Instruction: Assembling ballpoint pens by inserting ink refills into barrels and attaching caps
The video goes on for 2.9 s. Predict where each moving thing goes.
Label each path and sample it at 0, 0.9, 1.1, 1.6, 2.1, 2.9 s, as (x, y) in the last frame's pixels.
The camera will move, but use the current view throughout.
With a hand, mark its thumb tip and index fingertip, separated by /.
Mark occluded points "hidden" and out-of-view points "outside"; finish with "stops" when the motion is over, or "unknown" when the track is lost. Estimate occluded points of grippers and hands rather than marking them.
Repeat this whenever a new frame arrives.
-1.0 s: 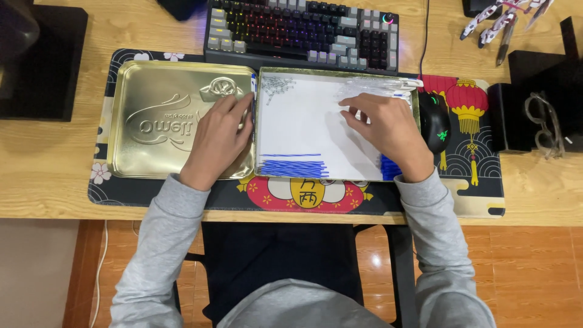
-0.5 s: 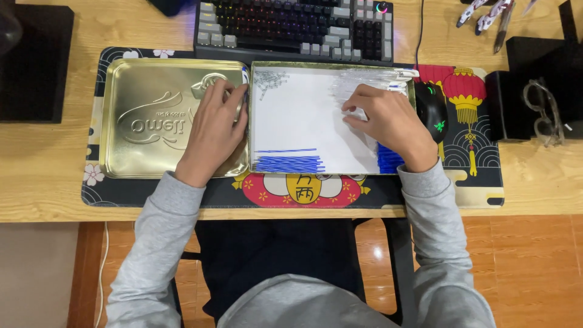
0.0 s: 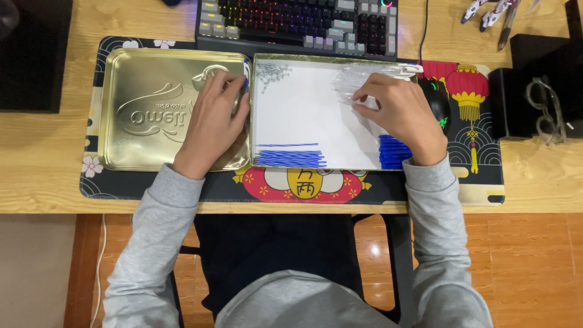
clear pen barrel with white clip: (383, 103) (338, 104) (289, 94) (269, 85) (236, 57) (263, 77)
small metal pen spring: hidden hidden hidden hidden (262, 87) (299, 66)
left hand: (247, 95)/(246, 81) (224, 75)/(233, 57) (237, 88)/(248, 74) (242, 106)/(246, 93) (209, 72)/(216, 67) (231, 88)/(239, 77)
right hand: (359, 109)/(360, 102) (323, 106)/(326, 99) (271, 98)/(271, 92) (252, 93)/(265, 88) (273, 91)/(265, 88) (303, 63)/(303, 66)

